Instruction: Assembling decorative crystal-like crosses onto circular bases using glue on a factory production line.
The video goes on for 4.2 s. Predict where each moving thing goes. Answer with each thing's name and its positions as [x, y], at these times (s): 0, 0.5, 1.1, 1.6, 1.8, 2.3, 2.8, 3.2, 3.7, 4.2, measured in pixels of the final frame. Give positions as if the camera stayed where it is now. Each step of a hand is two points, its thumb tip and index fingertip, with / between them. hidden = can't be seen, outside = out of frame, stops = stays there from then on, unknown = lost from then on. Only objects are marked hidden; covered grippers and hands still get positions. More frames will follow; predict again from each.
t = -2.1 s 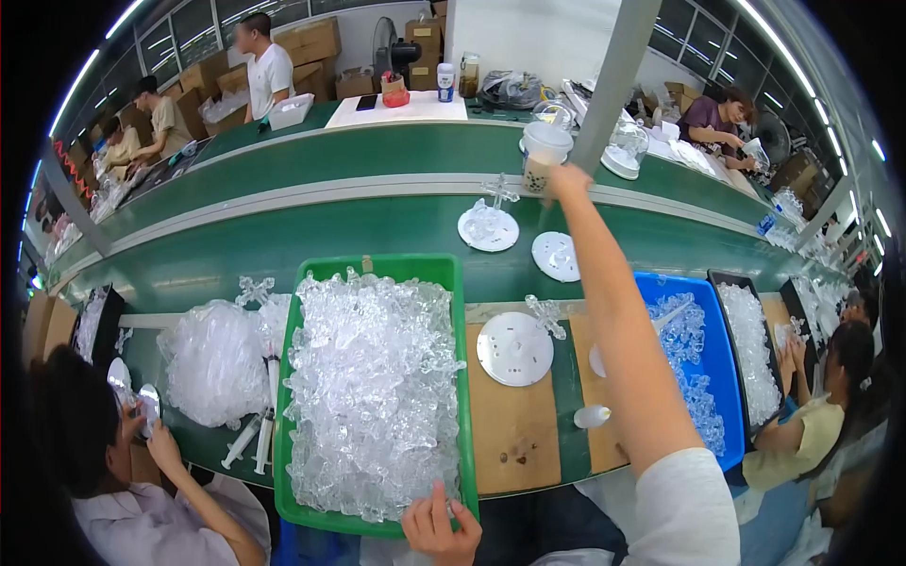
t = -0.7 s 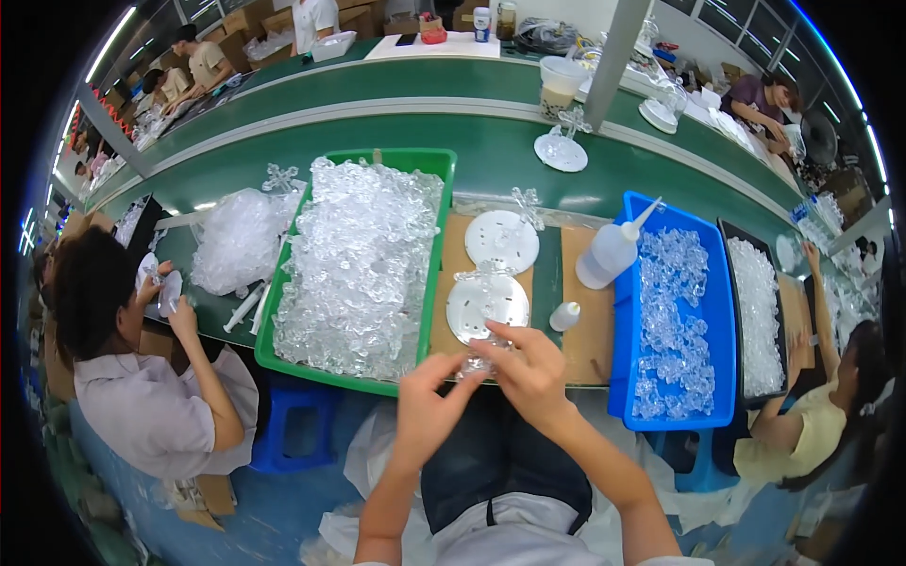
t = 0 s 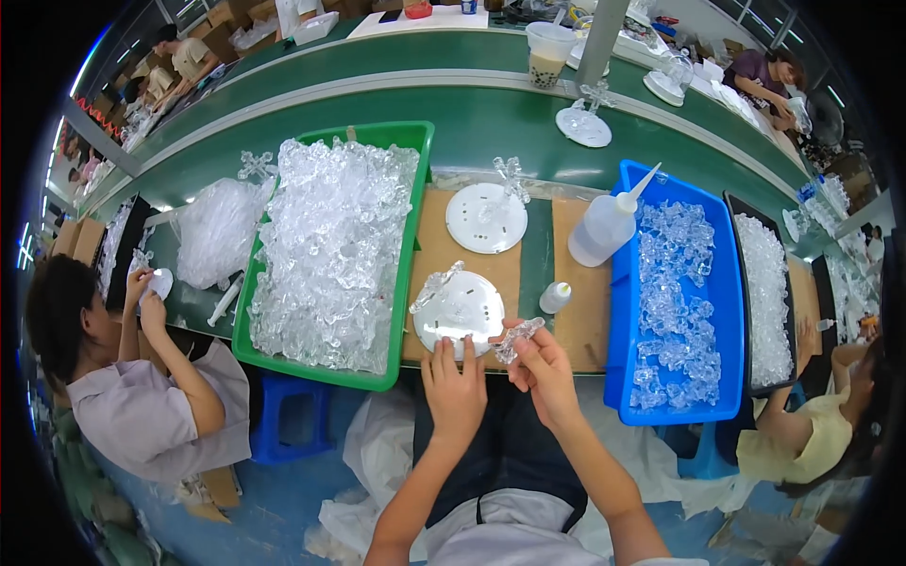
white round base with crystal cross: [459, 314] [454, 311] [467, 305] [474, 305] [473, 305] [476, 304] [476, 306] [476, 303] [463, 305] [464, 310]
clear crystal figurine: [518, 338] [473, 352] [465, 320] [467, 323] [471, 316] [468, 320] [473, 320] [471, 325] [445, 317] [439, 313]
left hand: [479, 364]/[467, 339] [440, 376]/[449, 348] [485, 378]/[467, 349] [485, 379]/[470, 351] [483, 379]/[469, 352] [482, 378]/[470, 351] [484, 378]/[471, 348] [482, 381]/[470, 352] [480, 380]/[468, 345] [472, 376]/[462, 340]
right hand: [519, 340]/[505, 329] [473, 359]/[479, 340] [447, 325]/[466, 320] [452, 324]/[469, 316] [451, 324]/[471, 323] [448, 325]/[465, 315] [461, 325]/[481, 323] [454, 328]/[474, 319] [445, 339]/[462, 317] [656, 358]/[650, 335]

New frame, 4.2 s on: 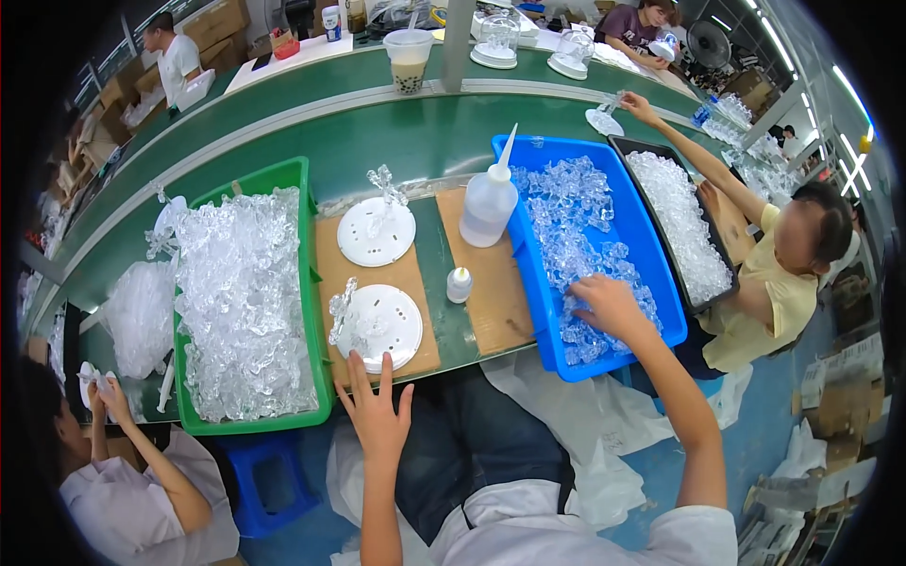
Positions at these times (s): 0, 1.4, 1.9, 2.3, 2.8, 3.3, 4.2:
white round base with crystal cross: [378, 327] [387, 327] [378, 334] [378, 334] [378, 334] [379, 334] [399, 321]
small glue bottle with yellow tip: [459, 284] [459, 284] [455, 336] [432, 395] [431, 394] [440, 382] [426, 395]
clear crystal figurine: [357, 337] [361, 344] [356, 347] [357, 348] [356, 350] [358, 350] [378, 336]
small clear crystal ornament: [578, 300] [405, 339] [395, 346] stops
left hand: [408, 387]/[386, 356] [394, 367]/[382, 347] [384, 373]/[373, 352] [383, 372]/[373, 351] [382, 372]/[374, 351] [384, 373]/[374, 351] [376, 351]/[363, 333]
right hand: [584, 312]/[570, 292] [398, 347]/[411, 328] [455, 351]/[467, 321] [431, 406]/[434, 378] [428, 404]/[433, 378] [438, 392]/[444, 369] [421, 406]/[428, 380]

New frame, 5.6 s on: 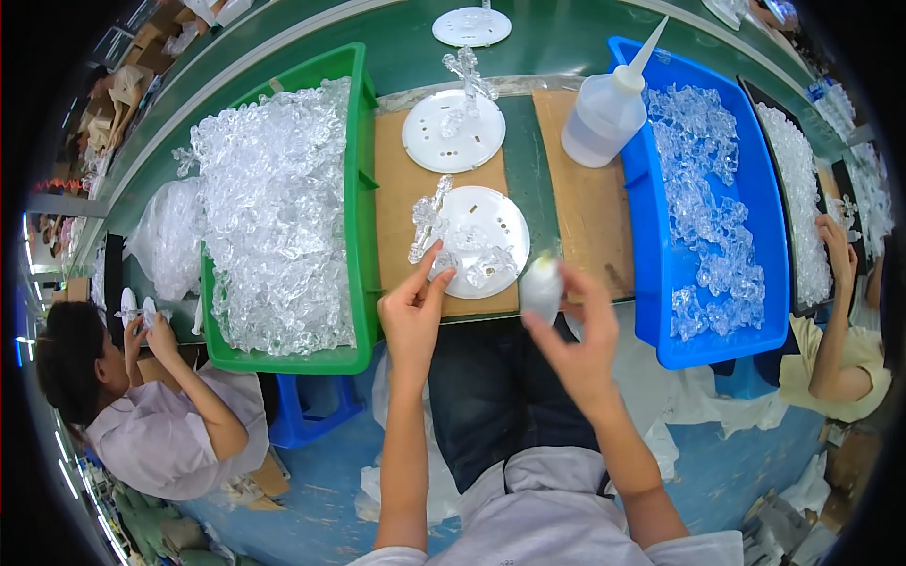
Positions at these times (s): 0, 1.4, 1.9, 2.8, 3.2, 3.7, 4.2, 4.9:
white round base with crystal cross: [476, 241] outside outside stops
white round base with crystal cross: [453, 132] [453, 132] [453, 132] [453, 132] [453, 132] [453, 132] [453, 132] [496, 116]
white round base with crystal cross: [471, 27] [471, 27] [592, 16] [449, 268] [464, 281] [481, 298] [482, 296] [479, 255]
small glue bottle with yellow tip: [541, 290] [559, 215] stops
large squeeze bottle with long nozzle: [604, 117] [604, 117] [604, 117] [614, 117] [562, 76] outside outside outside
left hand: [448, 274]/[435, 242] [456, 310]/[430, 282] [448, 317]/[419, 291] [440, 281]/[421, 262] [446, 301]/[431, 287] [450, 320]/[447, 320] [456, 328]/[452, 323] [464, 298]/[464, 285]
right hand: [530, 312]/[557, 266] outside [611, 6]/outside [628, 164]/[652, 86] [555, 92]/[566, 25] outside outside [515, 79]/[514, 59]

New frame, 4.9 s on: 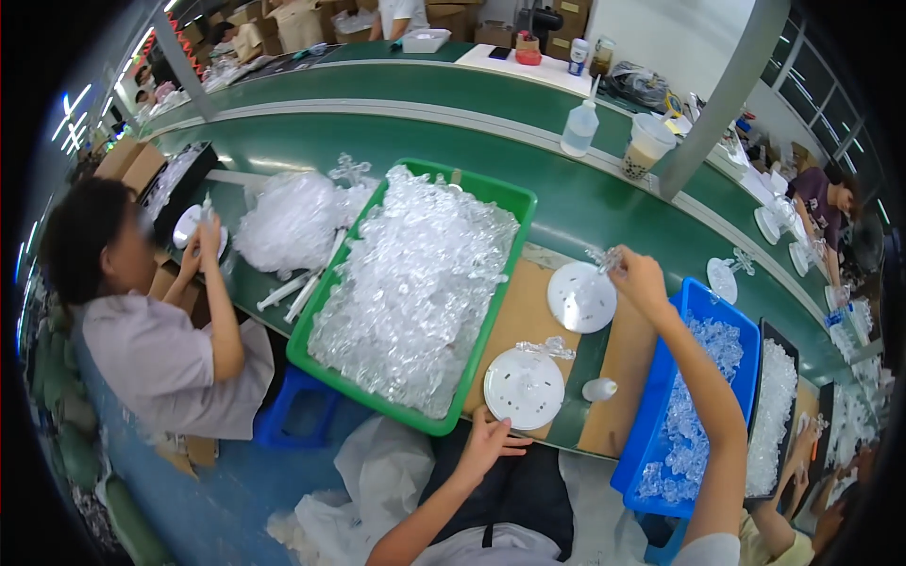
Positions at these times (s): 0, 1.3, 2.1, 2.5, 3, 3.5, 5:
clear crystal figurine: hidden [536, 429] [540, 415] [529, 411] [541, 390] [513, 389] [521, 387]
left hand: [504, 414]/[502, 404] [518, 444]/[527, 427] [489, 435]/[491, 410] [510, 442]/[513, 424] [519, 425]/[523, 411] [516, 426]/[518, 414] [521, 433]/[522, 420]
right hand: [605, 274]/[612, 258] [533, 428]/[534, 412] [535, 415]/[540, 403] [521, 413]/[531, 396] [532, 394]/[547, 374] [505, 393]/[517, 380] [512, 391]/[525, 379]

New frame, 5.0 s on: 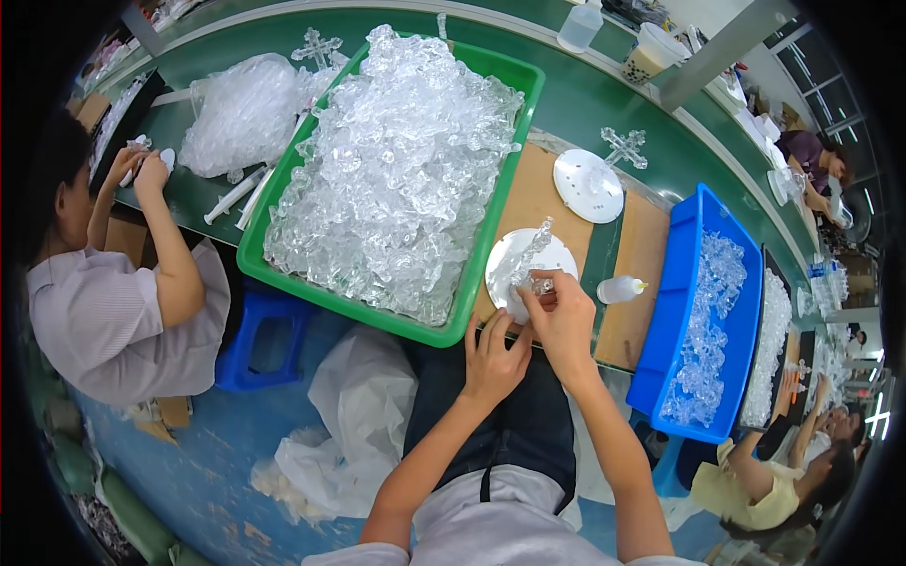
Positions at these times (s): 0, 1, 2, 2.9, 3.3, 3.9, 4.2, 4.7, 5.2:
white round base with crystal cross: [372, 23] [372, 23] [372, 23] [704, 95] [656, 235] [630, 238] stops
small clear crystal ornament: hidden hidden hidden hidden hidden [702, 324] [694, 348] [538, 310] [532, 308]
left hand: [526, 343]/[527, 328] [528, 345]/[534, 326] [532, 344]/[532, 314] [512, 356]/[517, 327] [503, 348]/[511, 320] [500, 340]/[512, 314] [500, 339]/[512, 312] [496, 338]/[509, 318] [494, 340]/[507, 320]
right hand: [520, 291]/[534, 278] [524, 289]/[537, 277] [513, 291]/[530, 279] [727, 115]/[729, 112] [665, 220]/[665, 205] [692, 331]/[700, 315] [698, 355]/[695, 347] [542, 317]/[548, 298] [545, 317]/[540, 303]

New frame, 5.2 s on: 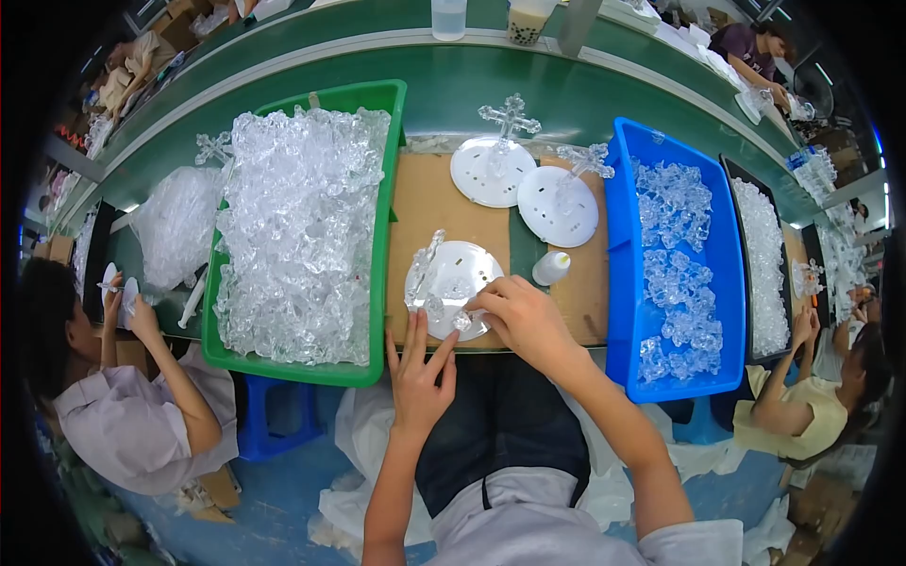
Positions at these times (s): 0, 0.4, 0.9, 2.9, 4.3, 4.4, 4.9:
white round base with crystal cross: [454, 290] [455, 289] [455, 287] hidden [467, 277] stops
small glue bottle with yellow tip: [551, 267] [551, 267] [552, 265] [505, 367] [480, 364] stops
clear crystal figurine: [430, 304] [433, 306] [443, 300] hidden [451, 294] stops
small clear crystal ornament: [469, 317] [474, 311] [501, 305] stops
left hand: [450, 357]/[455, 333] [461, 343]/[456, 314] [453, 334]/[449, 311] unknown
right hand: [488, 320]/[476, 310] [486, 317]/[475, 309] [535, 281]/[564, 254] [496, 382]/[511, 365] [470, 378]/[487, 359] stops

